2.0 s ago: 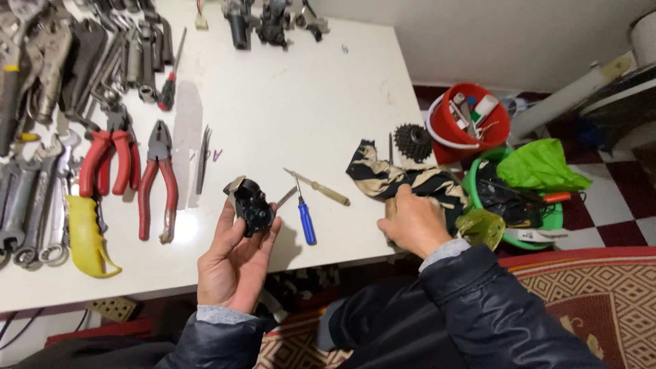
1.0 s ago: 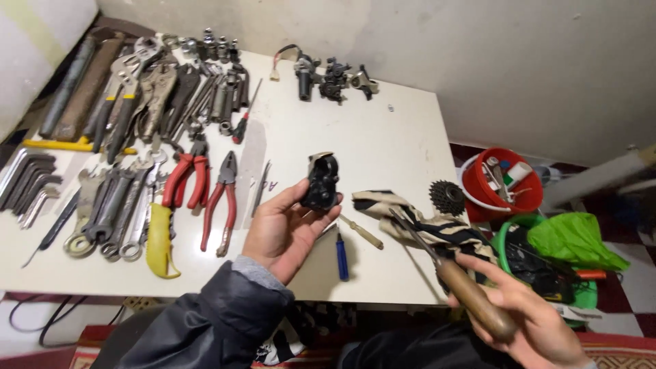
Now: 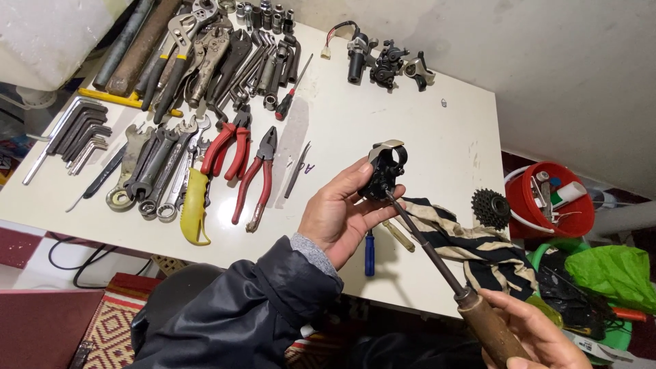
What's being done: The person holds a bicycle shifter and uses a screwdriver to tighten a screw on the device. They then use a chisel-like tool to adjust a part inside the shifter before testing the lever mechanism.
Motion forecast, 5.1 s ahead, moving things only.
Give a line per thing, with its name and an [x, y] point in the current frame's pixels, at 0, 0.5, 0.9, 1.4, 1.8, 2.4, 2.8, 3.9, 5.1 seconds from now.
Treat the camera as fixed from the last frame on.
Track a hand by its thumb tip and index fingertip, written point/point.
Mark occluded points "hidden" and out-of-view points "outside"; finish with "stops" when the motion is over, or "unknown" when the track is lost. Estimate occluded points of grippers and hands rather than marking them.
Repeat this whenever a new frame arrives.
black and silver bicycle shifter: [383, 171] [387, 173] [388, 172] [394, 174] [387, 171] [368, 160] stops
long wooden-handled screwdriver: [461, 291] [465, 292] [468, 289] [471, 284] [458, 272] [430, 260] stops
left hand: [369, 169]/[383, 160] [374, 175]/[374, 156] [373, 174]/[375, 156] [387, 184]/[381, 165] [378, 178]/[377, 161] [363, 169]/[356, 153] [366, 170]/[358, 155] stops
right hand: [512, 351]/[486, 289] [515, 347]/[491, 291] [527, 338]/[493, 294] [484, 331]/[500, 297] [476, 305]/[478, 270] [445, 288]/[445, 281] [437, 292]/[452, 277] [449, 289]/[437, 268] [443, 293]/[435, 271]

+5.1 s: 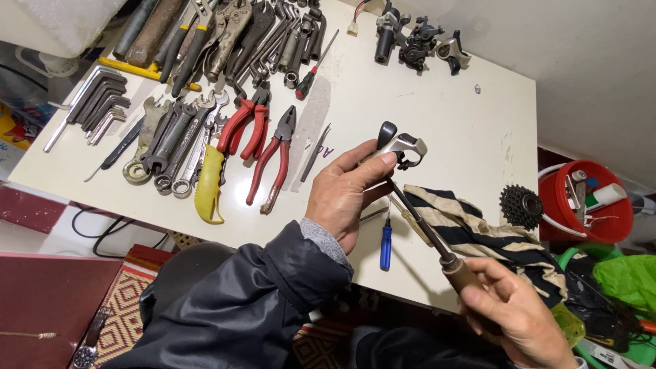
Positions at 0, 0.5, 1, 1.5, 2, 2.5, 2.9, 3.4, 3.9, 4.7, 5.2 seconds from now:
right hand: [463, 293]/[455, 269] [460, 294]/[464, 280] [467, 295]/[466, 287] [467, 291]/[463, 290] [471, 285]/[460, 291] [470, 281]/[449, 285] [464, 288]/[449, 282] [467, 286]/[454, 283] [480, 275]/[456, 271] [450, 288]/[464, 261] [458, 292]/[458, 264]

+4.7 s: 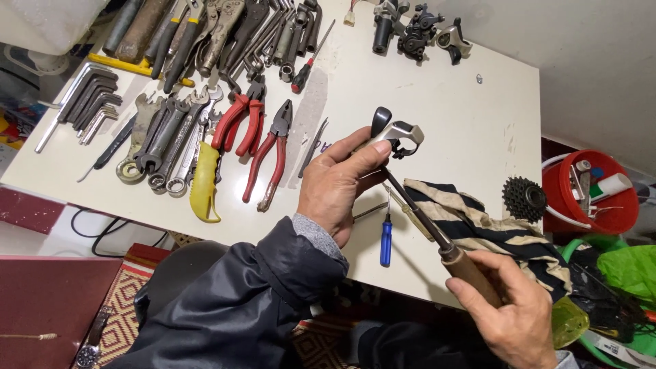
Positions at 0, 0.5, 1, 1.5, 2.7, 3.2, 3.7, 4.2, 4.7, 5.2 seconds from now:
black and silver bicycle shifter: [393, 135] [395, 142] [405, 146] [407, 143] [391, 162] [421, 183] [438, 183] [432, 188] stops
long wooden-handled screwdriver: [448, 251] [444, 255] [451, 264] [451, 260] [442, 211] [444, 204] stops
left hand: [385, 146]/[373, 128] [387, 149]/[377, 133] [394, 152]/[388, 136] [394, 152]/[389, 131] [374, 140]/[392, 159] [411, 163]/[399, 185] [433, 191]/[421, 178] [435, 215]/[432, 170] [433, 214]/[430, 168] [425, 211]/[424, 164]
right hand: [452, 284]/[466, 256] [460, 288]/[460, 259] [476, 280]/[456, 277] [471, 274]/[452, 269] [445, 235]/[456, 208] [462, 211]/[453, 178] [458, 201]/[449, 188] [451, 206]/[452, 182] [442, 215]/[449, 185] [438, 221]/[452, 196]

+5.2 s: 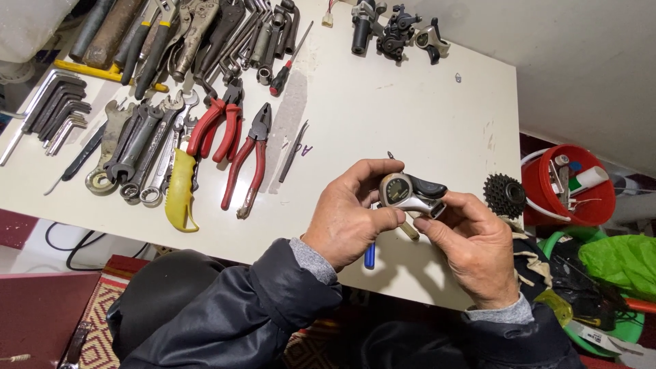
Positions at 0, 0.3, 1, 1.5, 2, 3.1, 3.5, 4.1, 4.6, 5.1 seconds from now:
black and silver bicycle shifter: [410, 195] [407, 198] [415, 215] [414, 207] [418, 215] [424, 212] [415, 208] [410, 210] [409, 216] [414, 212]
left hand: [404, 218]/[403, 170] [406, 219]/[401, 170] [413, 233]/[420, 190] [412, 220]/[406, 182] [416, 228]/[413, 189] [416, 220]/[409, 185] [413, 217]/[408, 186] [418, 225]/[407, 180] [415, 232]/[417, 196] [410, 224]/[411, 183]
right hand: [419, 226]/[431, 200] [417, 227]/[424, 202] [444, 221]/[424, 199] [448, 217]/[431, 192] [456, 215]/[431, 198] [475, 214]/[453, 190] [447, 219]/[436, 193] [437, 220]/[429, 192] [440, 224]/[429, 198] [443, 220]/[438, 207]

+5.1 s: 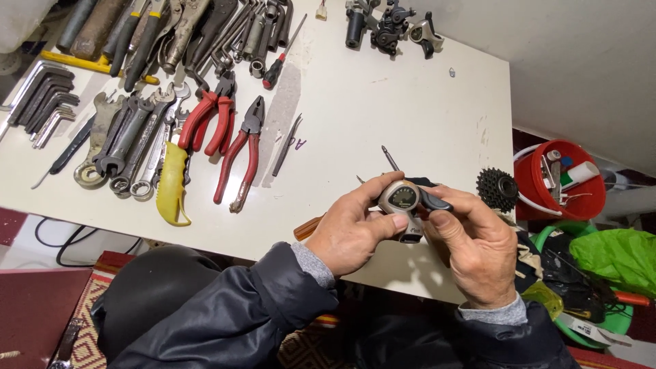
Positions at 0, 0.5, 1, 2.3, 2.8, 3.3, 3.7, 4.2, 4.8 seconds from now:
black and silver bicycle shifter: [408, 205] [396, 198] [402, 203] [410, 208] [400, 200] [403, 203] [406, 207] [403, 201] [401, 195]
left hand: [404, 217]/[405, 176] [394, 212]/[394, 170] [403, 215]/[405, 180] [409, 219]/[414, 186] [399, 213]/[401, 172] [405, 215]/[406, 177] [405, 221]/[410, 183] [401, 213]/[404, 173] [400, 207]/[399, 169]
right hand: [437, 213]/[432, 199] [413, 221]/[410, 208] [428, 221]/[425, 210] [442, 211]/[436, 204] [418, 226]/[420, 215] [422, 223]/[425, 217] [440, 214]/[438, 206] [418, 224]/[423, 213] [403, 230]/[434, 197]

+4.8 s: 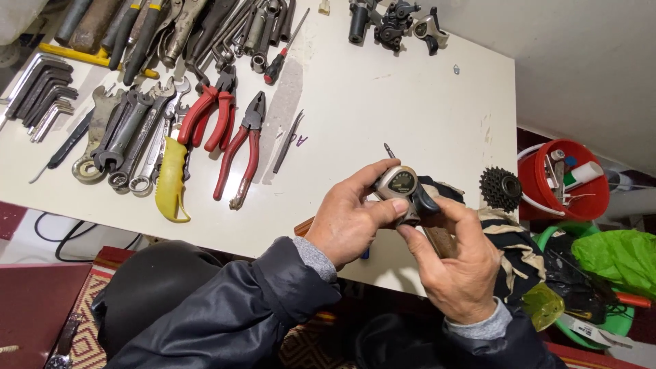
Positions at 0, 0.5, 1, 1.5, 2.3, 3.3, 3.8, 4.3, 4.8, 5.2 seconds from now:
black and silver bicycle shifter: [403, 193] [401, 191] [412, 193] [419, 202] [420, 207] [425, 216] [418, 209] [391, 219] [390, 223] [388, 218]
left hand: [402, 204]/[402, 166] [398, 206]/[394, 158] [404, 204]/[409, 167] [422, 225]/[428, 185] [420, 234]/[427, 190] [412, 223]/[439, 209] [393, 183]/[401, 178] [400, 185]/[394, 207] [401, 192]/[416, 197] [389, 177]/[415, 182]
right hand: [405, 228]/[437, 195] [406, 227]/[433, 202] [406, 237]/[440, 185] [411, 251]/[445, 188] [432, 250]/[445, 192] [432, 237]/[428, 204] [417, 244]/[426, 212] [389, 251]/[406, 217] [376, 254]/[403, 226] [404, 256]/[420, 201]

